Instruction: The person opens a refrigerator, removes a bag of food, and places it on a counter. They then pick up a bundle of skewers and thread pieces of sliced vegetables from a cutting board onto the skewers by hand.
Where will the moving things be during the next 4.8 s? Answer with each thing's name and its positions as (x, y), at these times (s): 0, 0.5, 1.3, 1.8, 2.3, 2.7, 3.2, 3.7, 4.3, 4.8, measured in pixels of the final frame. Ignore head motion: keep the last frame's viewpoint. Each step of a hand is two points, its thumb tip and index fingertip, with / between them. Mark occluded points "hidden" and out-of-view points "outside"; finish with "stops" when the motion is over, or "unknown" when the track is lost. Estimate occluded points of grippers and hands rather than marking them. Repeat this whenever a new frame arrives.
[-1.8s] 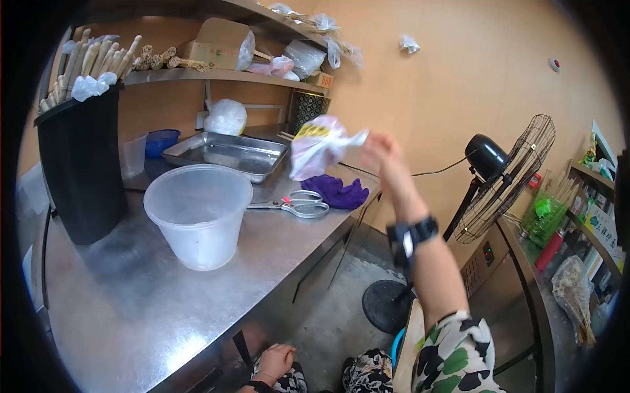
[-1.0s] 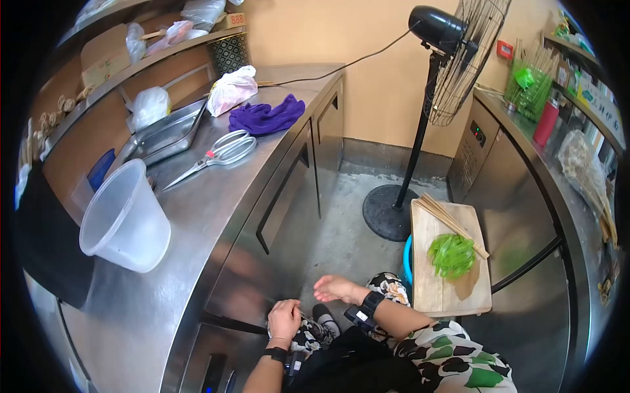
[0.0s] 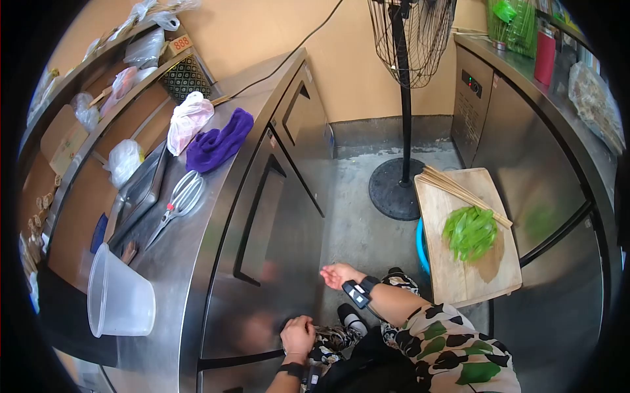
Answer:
stainless steel refrigerator door: (303, 138) (303, 138) (303, 138) (304, 121) (331, 101) (337, 111) (342, 115) (359, 105) stops
left hand: (309, 324)/(309, 322) (311, 324)/(310, 323) (314, 315)/(313, 318) (307, 297)/(307, 297) (322, 295)/(318, 296) (323, 307)/(320, 306) (342, 247)/(346, 242) (327, 180)/(324, 175) (295, 146)/(291, 127) (291, 150)/(276, 132)
right hand: (323, 268)/(322, 268) (275, 215)/(266, 219) (318, 157)/(312, 161) (282, 106)/(283, 115) (331, 115)/(355, 89) (349, 118)/(368, 102) (358, 127)/(375, 110) (376, 120)/(394, 108) stops

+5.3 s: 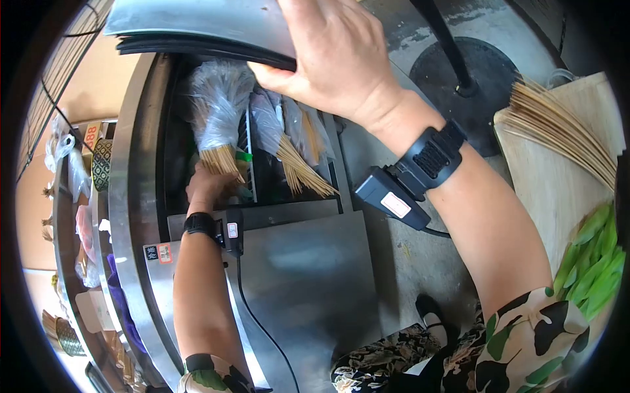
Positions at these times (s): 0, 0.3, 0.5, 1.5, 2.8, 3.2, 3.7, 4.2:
stainless steel refrigerator door: (241, 29) (251, 34) (246, 37) (215, 30) (232, 32) (230, 39) (226, 27) (228, 26)
left hand: (234, 176)/(205, 162) (235, 175)/(205, 162) (235, 173)/(205, 162) (240, 175)/(201, 165) (242, 176)/(198, 163) (242, 175)/(199, 163) (240, 190)/(201, 156) (237, 188)/(200, 157)

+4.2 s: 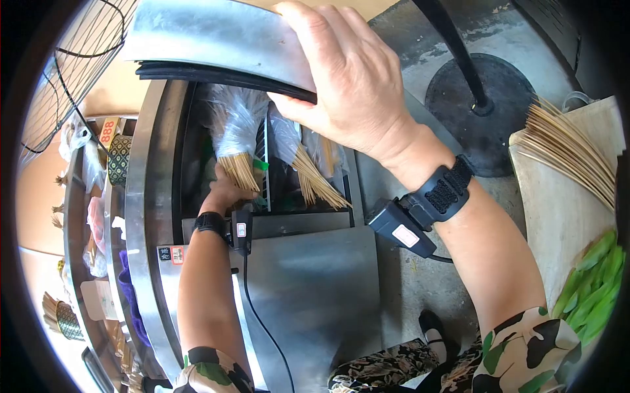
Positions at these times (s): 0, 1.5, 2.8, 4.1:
stainless steel refrigerator door: (251, 51) (246, 51) (250, 69) (265, 76)
green and clear food bag: (260, 168) (260, 168) (260, 168) (253, 156)
left hand: (253, 196)/(217, 162) (205, 179)/(205, 181) (217, 154)/(212, 156) (269, 182)/(260, 156)
right hand: (286, 81)/outside (287, 78)/outside (282, 80)/(283, 5) (293, 84)/(298, 24)

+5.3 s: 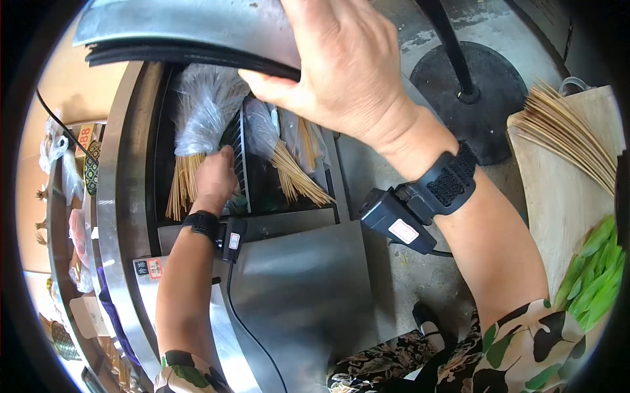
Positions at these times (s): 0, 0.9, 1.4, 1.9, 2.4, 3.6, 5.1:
stainless steel refrigerator door: (226, 29) (235, 55) (234, 53) (226, 57) (227, 39) (207, 36) (173, 37)
large bundle of skewers in clear plastic: (200, 133) (200, 133) (200, 133) (200, 133) (200, 133) (200, 133) (177, 127)
green and clear food bag: (232, 195) (230, 174) (228, 170) (245, 169) (241, 166) (250, 151) (376, 199)
left hand: (225, 166)/(228, 162) (221, 155)/(220, 147) (217, 143)/(212, 142) (262, 158)/(252, 153) (214, 143)/(212, 140) (274, 179)/(268, 149) (201, 159)/(173, 134)
right hand: (250, 52)/outside (259, 66)/outside (256, 51)/outside (268, 67)/outside (264, 59)/outside (255, 82)/outside (255, 78)/outside

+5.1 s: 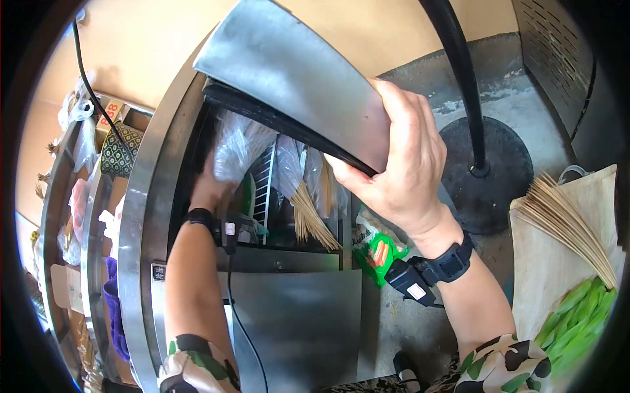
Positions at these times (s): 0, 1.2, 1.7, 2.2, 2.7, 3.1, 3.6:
stainless steel refrigerator door: (310, 93) (243, 188) (263, 180) stops
green and clear food bag: (379, 251) (379, 251) (379, 251) (374, 255) (372, 286) outside hidden
left hand: (232, 182)/(210, 149) (342, 370)/(345, 358) outside outside outside outside outside
right hand: (345, 146)/(376, 79) (239, 269)/(234, 233) (366, 250)/(371, 247) (382, 249)/(397, 245) (397, 280)/(397, 278) outside unknown

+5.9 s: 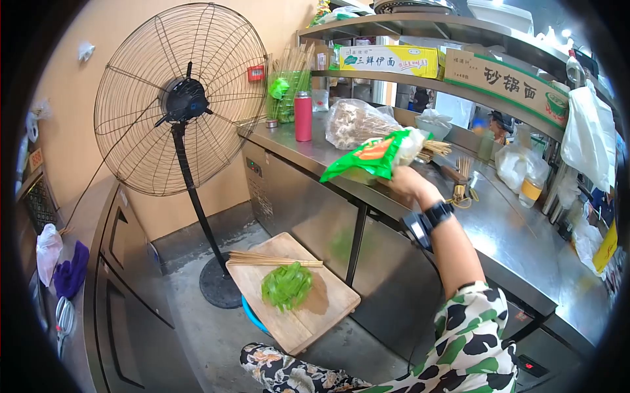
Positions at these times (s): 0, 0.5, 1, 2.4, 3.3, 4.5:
wooden cutting board: (292, 292) (292, 292) (292, 292) (292, 292) (279, 295) (269, 307)

